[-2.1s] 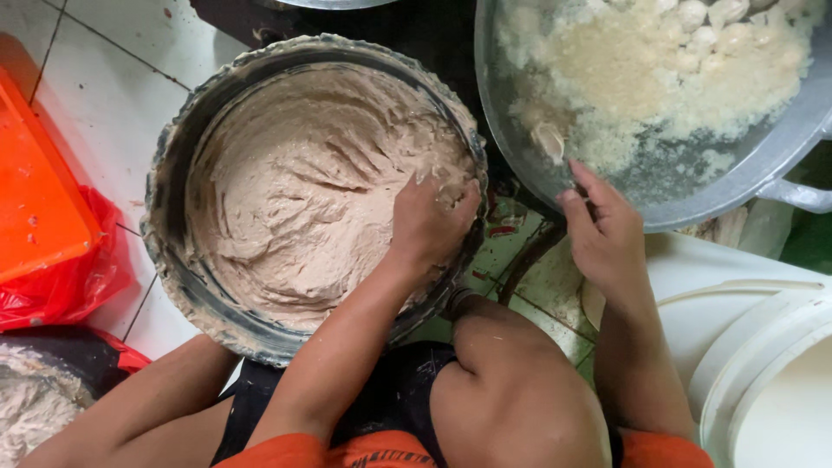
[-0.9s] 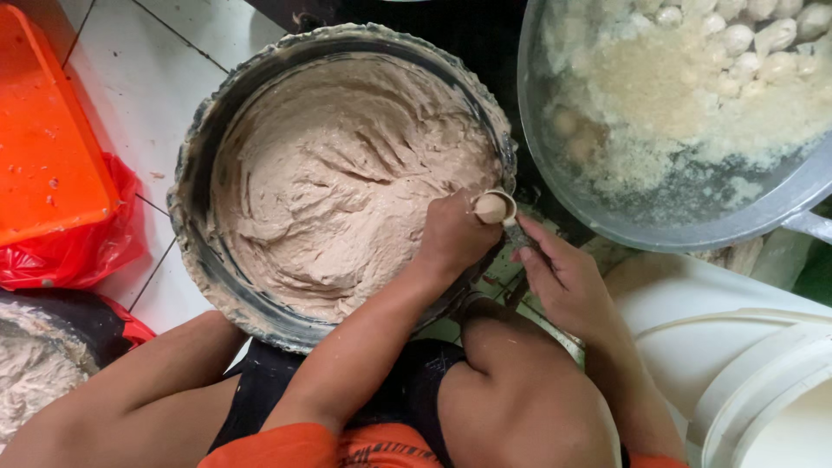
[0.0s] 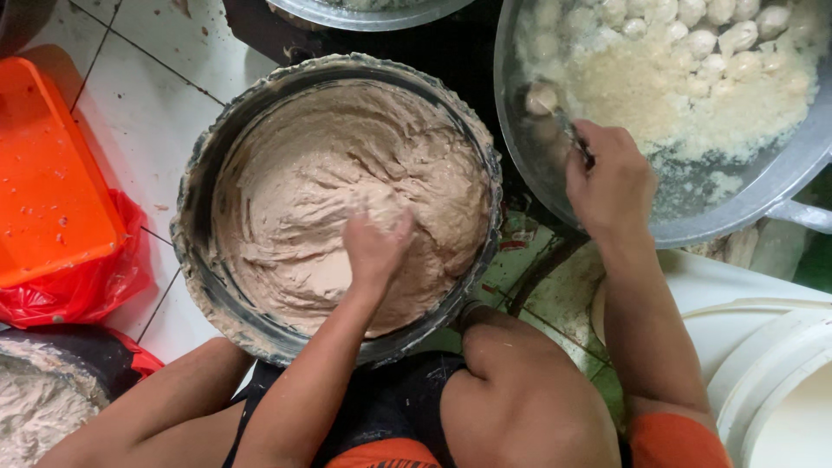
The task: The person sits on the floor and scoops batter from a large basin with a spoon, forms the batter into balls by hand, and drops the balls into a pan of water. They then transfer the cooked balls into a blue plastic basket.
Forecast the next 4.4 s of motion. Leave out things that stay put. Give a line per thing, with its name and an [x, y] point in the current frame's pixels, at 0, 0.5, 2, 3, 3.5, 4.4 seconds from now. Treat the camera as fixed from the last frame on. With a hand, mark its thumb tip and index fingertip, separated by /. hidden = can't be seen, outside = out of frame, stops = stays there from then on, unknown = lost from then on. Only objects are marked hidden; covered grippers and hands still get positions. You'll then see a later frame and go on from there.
small metal scoop spoon: [559, 117] [520, 200] [577, 164] [504, 216] [574, 172] [544, 185]
left hand: [410, 212]/[385, 205] [499, 193]/[485, 187] [474, 169]/[443, 154] [498, 208]/[485, 194] [483, 207]/[466, 196] [482, 199]/[477, 181]
right hand: [575, 149]/[578, 121] [542, 238]/[537, 215] [581, 201]/[599, 163] [524, 245]/[521, 209] [581, 203]/[596, 167] [551, 222]/[553, 186]

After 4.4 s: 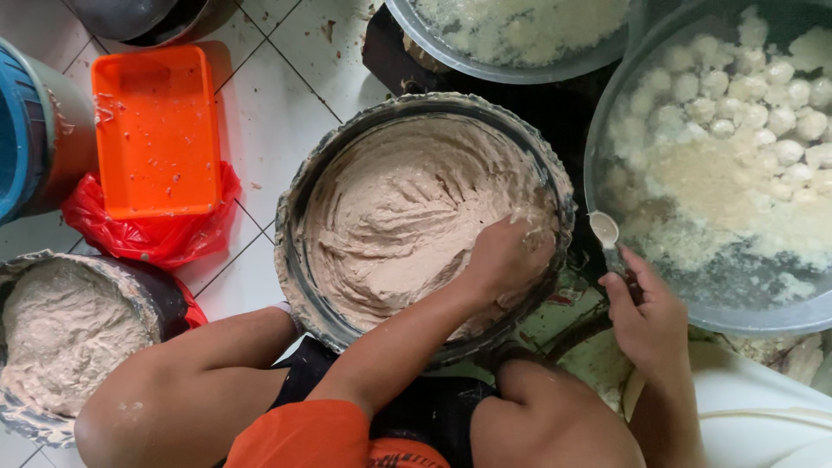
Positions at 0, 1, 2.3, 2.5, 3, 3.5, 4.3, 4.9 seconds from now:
small metal scoop spoon: [610, 243] [646, 229] [682, 221] [588, 251] [592, 254] [571, 259] [588, 257] [646, 225]
left hand: [551, 240]/[549, 223] [551, 244]/[531, 242] [551, 246]/[537, 241] [561, 245]/[544, 239] [549, 249]/[528, 245] [558, 250]/[555, 243] [557, 250]/[542, 244] [546, 247]/[531, 229]
right hand: [610, 278]/[618, 246] [648, 264]/[669, 231] [679, 257]/[692, 245] [604, 282]/[601, 264] [603, 289]/[600, 263] [588, 292]/[588, 261] [600, 293]/[603, 258] [643, 257]/[660, 224]

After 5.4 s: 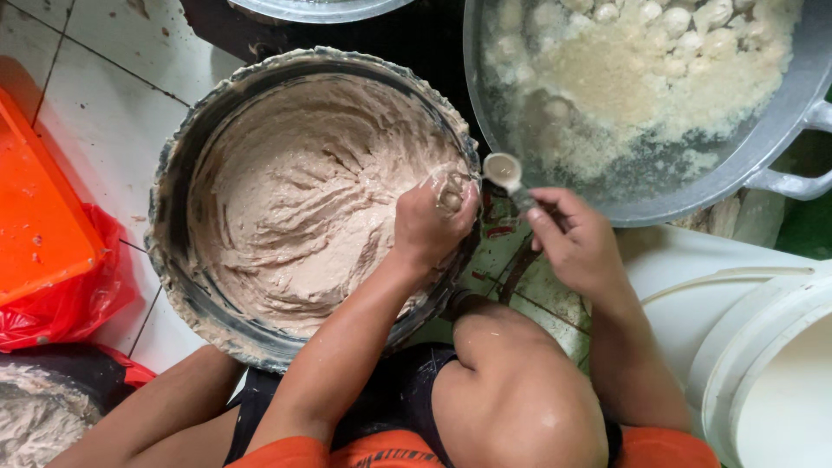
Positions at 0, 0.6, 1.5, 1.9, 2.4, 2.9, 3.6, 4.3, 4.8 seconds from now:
small metal scoop spoon: [512, 185] [514, 184] [521, 184] [488, 203] [515, 182] [485, 208] [537, 125] [476, 203] [543, 127]
left hand: [472, 189]/[459, 190] [464, 200]/[442, 208] [467, 202]/[448, 196] [471, 201]/[460, 196] [469, 203]/[447, 210] [473, 198]/[461, 195] [466, 182]/[448, 171] [464, 200]/[451, 187] [466, 189]/[453, 192]
right hand: [529, 215]/[524, 196] [531, 221]/[529, 190] [533, 224]/[534, 180] [508, 238]/[501, 202] [529, 225]/[528, 182] [507, 241]/[497, 204] [548, 156]/[558, 129] [503, 230]/[491, 214] [559, 156]/[563, 134]

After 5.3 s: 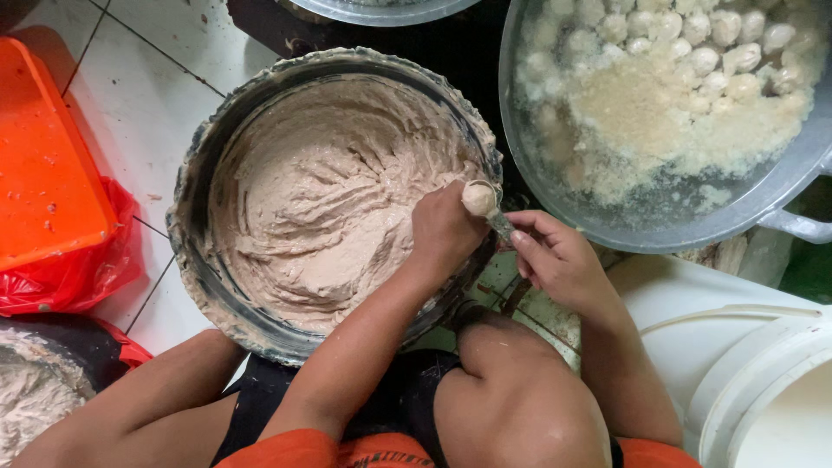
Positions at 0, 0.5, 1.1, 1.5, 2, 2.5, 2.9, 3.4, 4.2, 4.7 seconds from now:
small metal scoop spoon: [490, 212] [553, 125] [502, 198] [515, 193] [508, 203] [547, 182] [520, 197] [500, 213] [487, 212] [545, 132]
left hand: [489, 211]/[473, 196] [462, 193]/[422, 192] [487, 196]/[474, 186] [477, 201]/[451, 203] [488, 203]/[476, 201] [485, 207]/[458, 207] [487, 204]/[474, 201] [482, 214]/[460, 201] [478, 205]/[473, 195] [465, 226]/[430, 218]
right hand: [514, 237]/[501, 221] [564, 158]/[572, 135] [519, 227]/[521, 198] [531, 230]/[527, 193] [527, 237]/[521, 198] [556, 225]/[560, 182] [533, 232]/[530, 192] [518, 246]/[508, 211] [507, 240]/[502, 208] [551, 165]/[561, 129]

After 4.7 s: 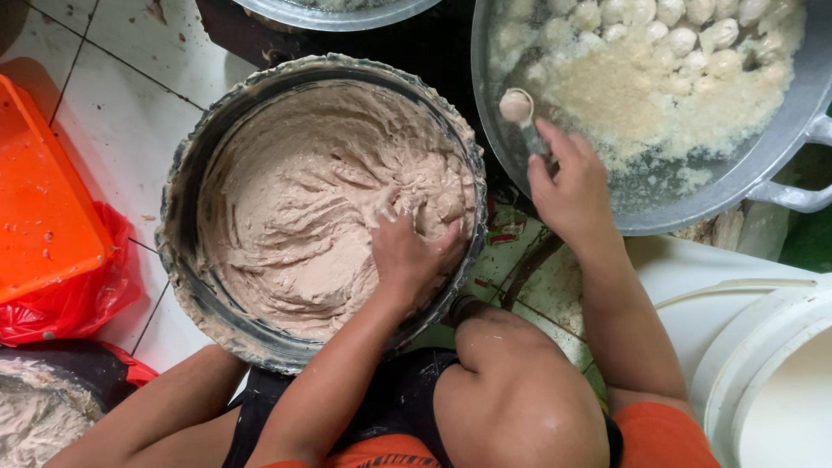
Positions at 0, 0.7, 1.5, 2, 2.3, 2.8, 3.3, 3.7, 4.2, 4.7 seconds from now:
small metal scoop spoon: [525, 124] [482, 201] [544, 188] [515, 208] [574, 177] [476, 235] [597, 170] [594, 184] [484, 230] [575, 180]
left hand: [455, 223]/[419, 218] [470, 199]/[453, 192] [474, 199]/[460, 207] [475, 211]/[451, 208] [470, 210]/[453, 209] [477, 223]/[458, 217] [447, 226]/[413, 213] [475, 202]/[458, 201] [487, 222]/[469, 208] [470, 199]/[453, 201]
right hand: [534, 156]/[541, 120] [506, 231]/[503, 209] [556, 218]/[553, 193] [535, 244]/[528, 209] [583, 207]/[589, 179] [496, 265]/[484, 233] [597, 197]/[612, 166] [589, 206]/[597, 178] [503, 261]/[494, 228] [573, 216]/[579, 181]

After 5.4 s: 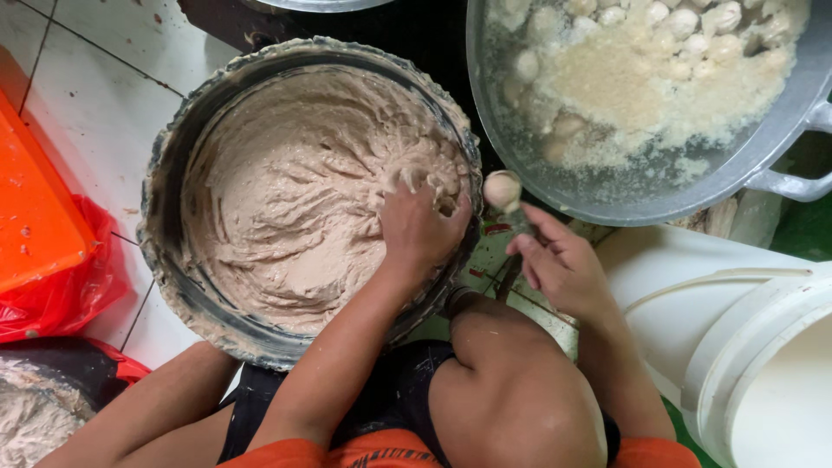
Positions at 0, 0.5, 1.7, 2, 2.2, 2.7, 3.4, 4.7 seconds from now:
small metal scoop spoon: [511, 207] [519, 204] [503, 204] [481, 223] [535, 185] [580, 165] [582, 174] [541, 347]
left hand: [466, 201]/[440, 195] [473, 201]/[459, 194] [480, 200]/[464, 195] [476, 213]/[455, 199] [415, 181]/[369, 181] [244, 224]/[235, 236] [346, 250]/[331, 228] [269, 416]/[235, 367]
right hand: [524, 242]/[518, 204] [537, 236]/[534, 204] [525, 236]/[520, 213] [506, 247]/[495, 230] [547, 219]/[546, 195] [583, 197]/[594, 178] [584, 204]/[597, 186] [530, 367]/[541, 319]

